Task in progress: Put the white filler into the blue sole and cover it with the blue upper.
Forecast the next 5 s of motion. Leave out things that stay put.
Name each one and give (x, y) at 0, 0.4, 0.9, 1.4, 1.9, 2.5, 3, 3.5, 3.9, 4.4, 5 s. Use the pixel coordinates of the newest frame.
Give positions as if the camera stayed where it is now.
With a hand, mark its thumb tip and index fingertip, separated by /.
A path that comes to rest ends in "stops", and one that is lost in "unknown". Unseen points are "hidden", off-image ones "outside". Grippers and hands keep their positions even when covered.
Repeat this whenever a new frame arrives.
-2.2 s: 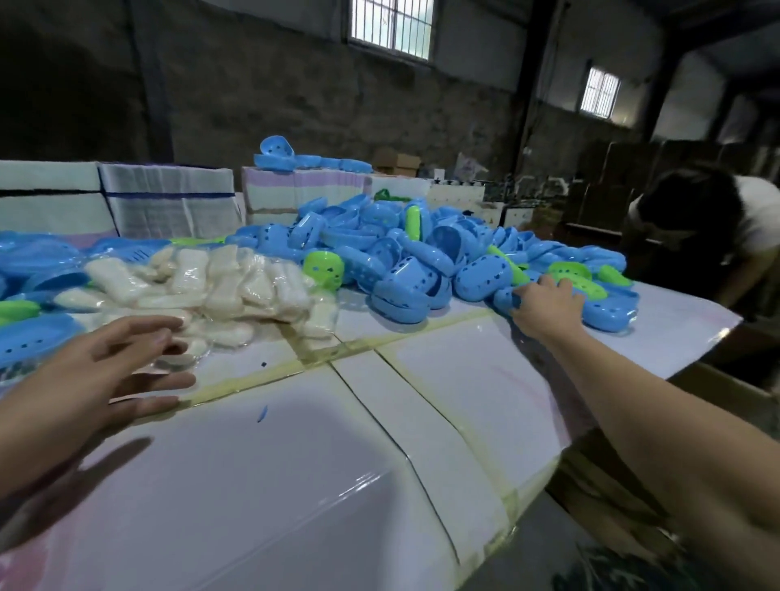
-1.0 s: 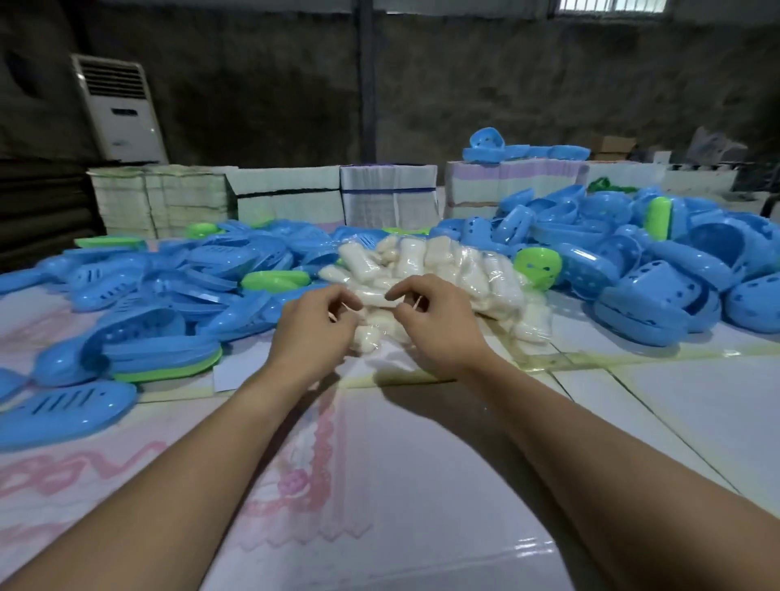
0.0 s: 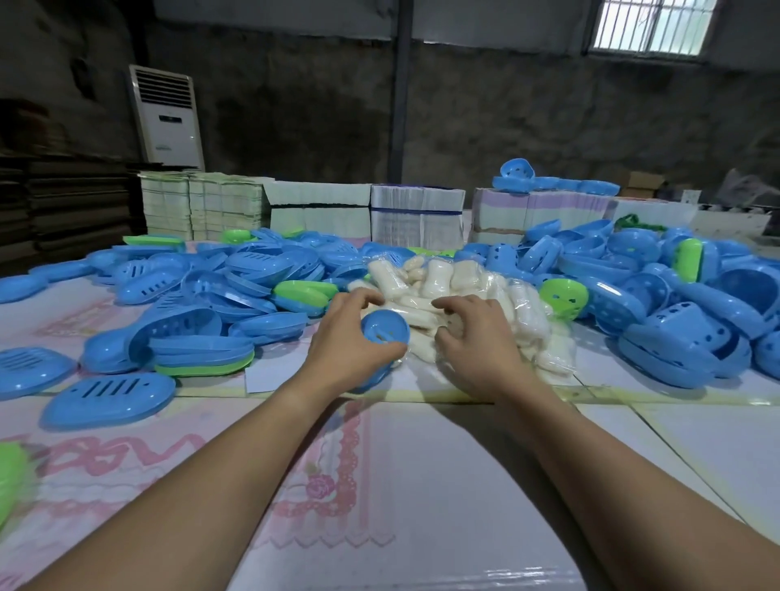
blue slotted sole: (381, 340) (358, 337) (341, 319) (400, 351) (392, 347) (411, 346) (414, 350) (401, 341) (408, 361) (394, 357) (385, 357)
white wrapped filler: hidden (411, 303) (416, 290) (397, 317) (393, 334) (411, 344) (414, 346) (401, 339) (410, 356) (395, 346) (389, 357)
blue perforated upper: (614, 305) (614, 305) (614, 305) (614, 305) (614, 305) (614, 305) (608, 288) (463, 283) (417, 308) (417, 306) (402, 329)
left hand: (403, 345)/(386, 306) (361, 324)/(348, 302) (315, 276)/(353, 297) (370, 294)/(412, 302) (397, 311)/(400, 300) (416, 319)/(424, 307) (421, 321)/(429, 312) (406, 309)/(410, 300) (418, 321)/(422, 298) (395, 315)/(405, 310) (375, 295)/(389, 304)
right hand: (441, 327)/(433, 301) (414, 319)/(408, 305) (428, 292)/(428, 265) (407, 307)/(409, 295) (405, 314)/(401, 312) (567, 317)/(554, 267) (596, 295)/(622, 283) (485, 270)/(479, 266) (410, 311)/(408, 283) (413, 309)/(420, 275) (387, 325)/(405, 289)

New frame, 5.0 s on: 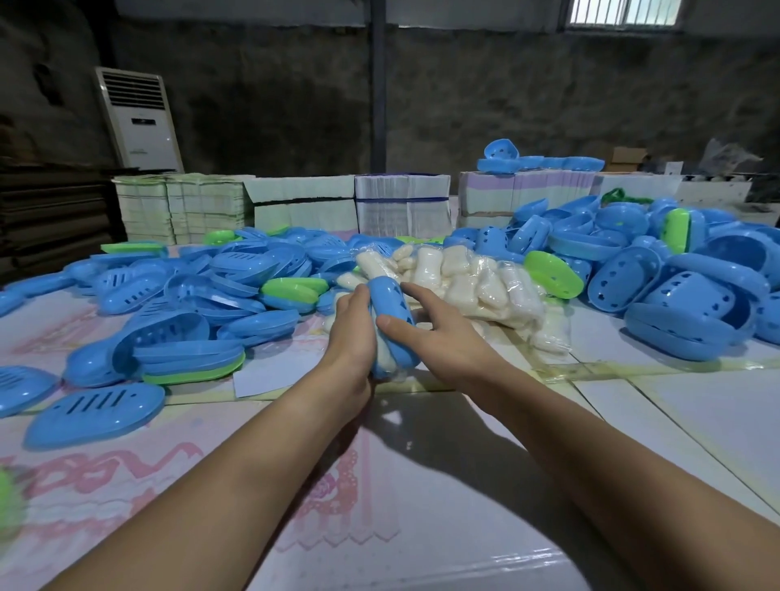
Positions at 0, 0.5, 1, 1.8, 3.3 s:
blue slotted sole: (379, 349) (384, 348) (374, 333) (375, 331) (384, 333)
white wrapped filler: (383, 349) (382, 345) (382, 332) hidden hidden
left hand: (364, 286)/(380, 295) (370, 279)/(405, 299) (395, 311)/(403, 305) (367, 276)/(401, 290) (367, 279)/(385, 280)
right hand: (379, 316)/(395, 278) (378, 312)/(407, 275) (395, 316)/(409, 275) (380, 326)/(402, 279) (385, 326)/(395, 290)

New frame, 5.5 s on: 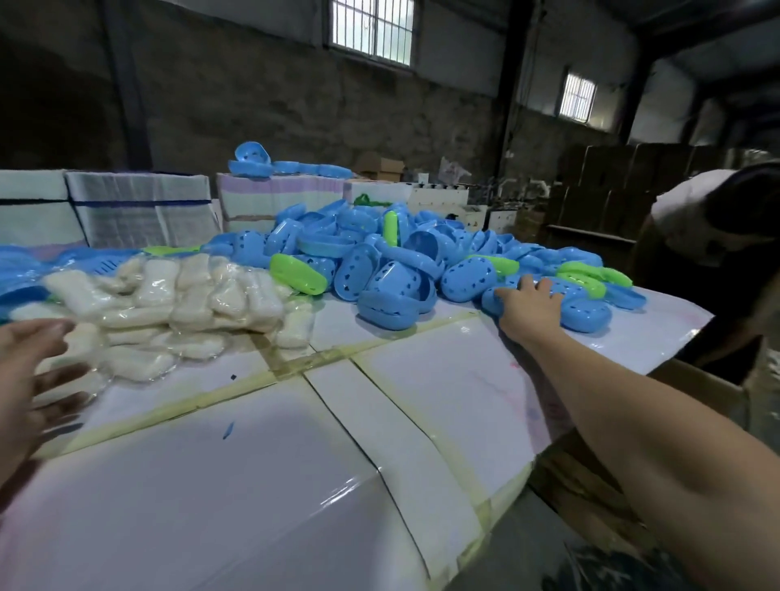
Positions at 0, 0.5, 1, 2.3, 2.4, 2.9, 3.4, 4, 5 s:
blue slotted sole: hidden hidden hidden (49, 307) (48, 318) (42, 342) (61, 360) (16, 352) (77, 358)
white wrapped filler: hidden hidden hidden hidden hidden (243, 292) (90, 327) outside (78, 353)
right hand: (509, 313)/(500, 297) (358, 277)/(353, 263) (84, 353)/(58, 341) (214, 320)/(223, 283) (216, 323)/(221, 287) (242, 281)/(247, 285) (56, 336)/(60, 336) (38, 385)/(36, 381) (292, 288)/(293, 254)

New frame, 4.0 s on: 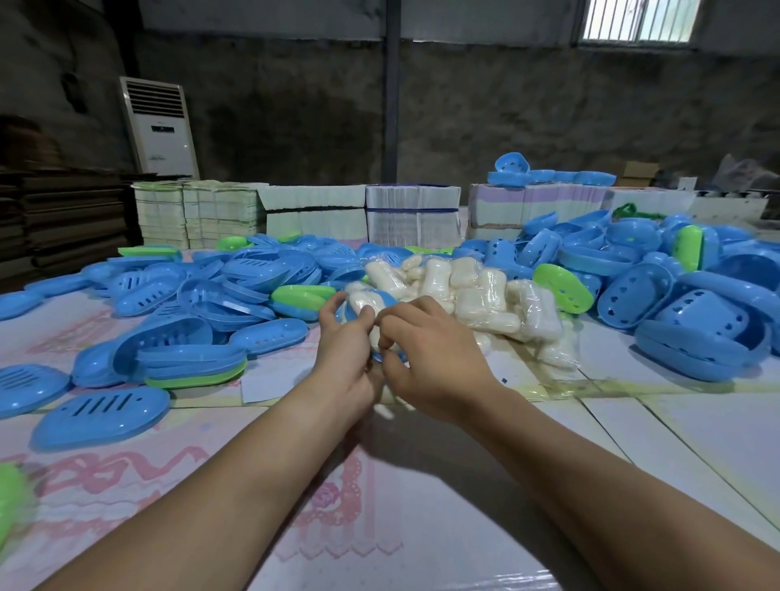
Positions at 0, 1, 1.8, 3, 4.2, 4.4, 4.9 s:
blue slotted sole: (368, 319) (406, 332) (399, 326) (423, 326) (429, 311) (428, 312) (429, 319)
white wrapped filler: (367, 310) (398, 329) (391, 323) (413, 321) hidden hidden hidden
blue perforated upper: hidden hidden (577, 305) (455, 349) (454, 328) (455, 330) (455, 341)
left hand: (369, 304)/(346, 287) (405, 327)/(402, 306) (399, 317)/(392, 291) (409, 306)/(444, 302) (439, 314)/(425, 280) (442, 318)/(428, 279) (438, 323)/(430, 294)
right hand: (387, 349)/(384, 345) (567, 305)/(570, 269) (570, 303)/(556, 273) (431, 315)/(438, 292) (436, 308)/(444, 272) (438, 309)/(439, 276) (436, 316)/(431, 288)

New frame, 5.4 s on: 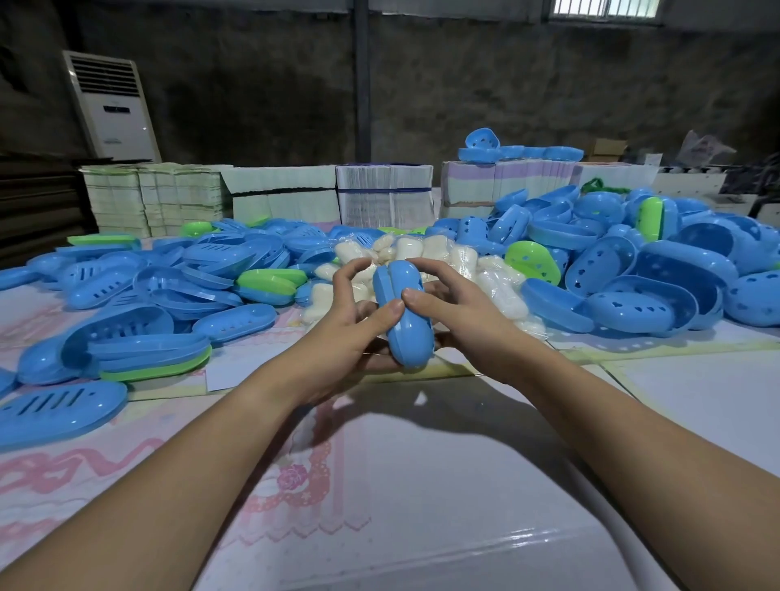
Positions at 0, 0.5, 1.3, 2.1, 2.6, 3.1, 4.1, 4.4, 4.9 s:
blue slotted sole: (385, 296) (388, 320) (406, 310) outside outside outside hidden hidden hidden
blue perforated upper: (408, 314) (404, 320) (421, 309) outside outside outside hidden hidden hidden
blue slotted sole: (234, 322) (234, 322) (234, 322) (234, 322) hidden hidden (213, 328) (297, 322) (340, 322)
left hand: (402, 304)/(386, 264) (402, 301)/(396, 279) (409, 295)/(406, 267) (396, 299)/(404, 278) unknown
right hand: (402, 294)/(397, 265) (401, 297)/(396, 266) (403, 294)/(404, 255) (740, 349)/(774, 325) outside (633, 265)/(623, 252) (400, 330)/(384, 322) (407, 324)/(392, 318) (401, 333)/(396, 304)

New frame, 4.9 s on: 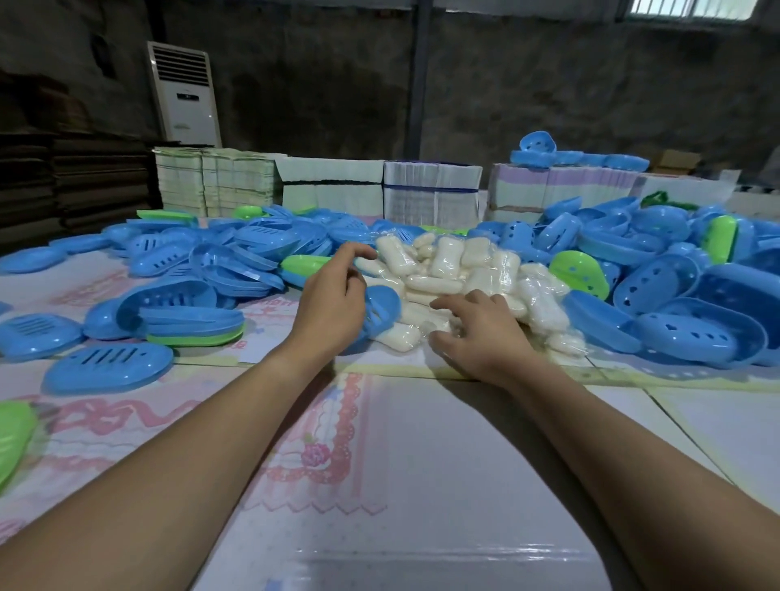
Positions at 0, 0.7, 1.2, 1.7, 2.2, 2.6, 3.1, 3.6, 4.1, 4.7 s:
blue slotted sole: (375, 313) (365, 314) (369, 298) (391, 297) (402, 303) (420, 309) (423, 317) (415, 310) (423, 322) (407, 308)
white wrapped filler: hidden hidden (487, 287) (421, 281) (403, 295) (420, 303) (423, 311) (415, 305) (416, 328) (408, 302)
blue perforated upper: (602, 320) (602, 320) (602, 320) (602, 320) (602, 320) (602, 320) (619, 327) (527, 261) (453, 316) (436, 314)
left hand: (351, 273)/(375, 256) (388, 333)/(362, 268) (410, 279)/(391, 292) (399, 312)/(426, 291) (415, 294)/(429, 293) (428, 312)/(430, 288) (428, 319)/(437, 300) (421, 315)/(427, 303) (439, 299)/(470, 310) (406, 278)/(446, 292)
right hand: (434, 331)/(432, 302) (485, 302)/(491, 277) (476, 282)/(473, 266) (418, 292)/(421, 274) (413, 309)/(409, 298) (482, 277)/(478, 256) (549, 305)/(541, 276) (537, 255)/(545, 216) (470, 279)/(449, 267) (427, 292)/(441, 263)

